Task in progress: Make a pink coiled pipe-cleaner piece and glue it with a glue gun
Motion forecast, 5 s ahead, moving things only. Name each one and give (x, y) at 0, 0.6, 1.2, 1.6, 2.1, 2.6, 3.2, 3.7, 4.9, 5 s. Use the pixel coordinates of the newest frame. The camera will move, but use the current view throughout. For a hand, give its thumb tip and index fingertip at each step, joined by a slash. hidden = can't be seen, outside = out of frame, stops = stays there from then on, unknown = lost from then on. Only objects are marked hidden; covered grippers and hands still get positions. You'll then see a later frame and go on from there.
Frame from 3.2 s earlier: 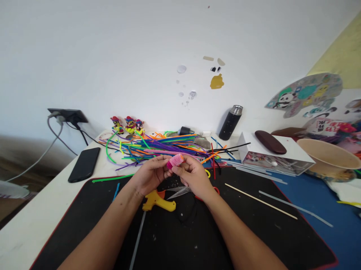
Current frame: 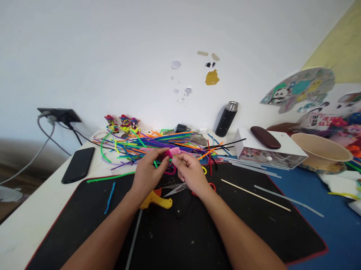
left hand: (169, 158)/(171, 150) (170, 156)/(170, 152) (173, 155)/(172, 156) (173, 156)/(174, 162) (175, 160)/(175, 152) (171, 159)/(174, 153) stops

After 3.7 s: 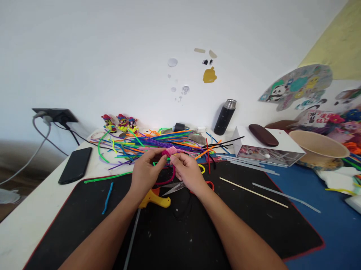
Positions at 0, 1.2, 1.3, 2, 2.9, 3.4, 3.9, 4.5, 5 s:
left hand: (167, 155)/(168, 151) (172, 154)/(170, 152) (171, 154)/(170, 152) (171, 154)/(171, 157) (172, 159)/(174, 152) (168, 156)/(169, 151) stops

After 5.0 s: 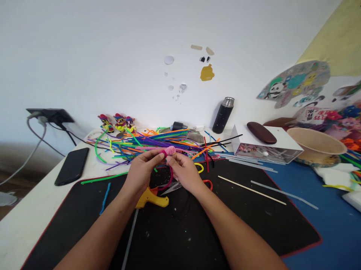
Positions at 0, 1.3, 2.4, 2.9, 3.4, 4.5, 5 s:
right hand: (165, 156)/(169, 165) (165, 155)/(167, 156) (166, 155)/(172, 163) (166, 156)/(170, 164) (165, 156)/(167, 163) (161, 159)/(164, 166) (162, 159)/(164, 165)

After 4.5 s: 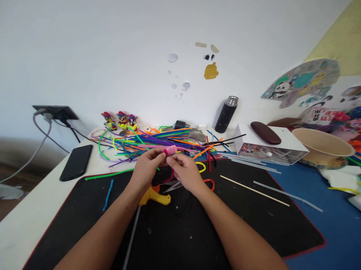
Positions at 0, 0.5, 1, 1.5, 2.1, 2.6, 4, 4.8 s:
right hand: (164, 158)/(166, 164) (164, 157)/(166, 163) (165, 156)/(168, 164) (165, 156)/(169, 163) (165, 156)/(169, 153) (171, 152)/(173, 154) (168, 154)/(171, 162) (169, 152)/(172, 161)

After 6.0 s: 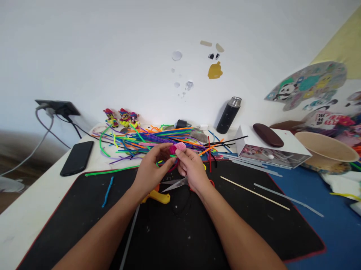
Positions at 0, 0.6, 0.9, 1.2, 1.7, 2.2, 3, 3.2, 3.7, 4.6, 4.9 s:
pink coiled pipe-cleaner piece: (178, 148) (175, 150) (175, 150) (173, 149) (166, 146) (171, 152) (170, 155) (172, 156) (177, 157) (152, 139) (151, 138)
left hand: (175, 157)/(173, 146) (170, 156)/(172, 148) (169, 157)/(172, 149) (167, 156)/(170, 149) (162, 152)/(163, 145) (169, 155)/(168, 149) (175, 158)/(172, 154) (173, 160)/(174, 155) (175, 164)/(177, 159) (154, 143)/(150, 139) (153, 142)/(148, 138)
right hand: (176, 149)/(178, 156) (173, 151)/(177, 159) (172, 152)/(176, 159) (171, 152)/(174, 159) (169, 155)/(171, 165) (179, 149)/(176, 154) (173, 154)/(171, 152) (175, 151)/(173, 152) (178, 148)/(177, 152) (154, 174)/(157, 171) (141, 207)/(152, 188)

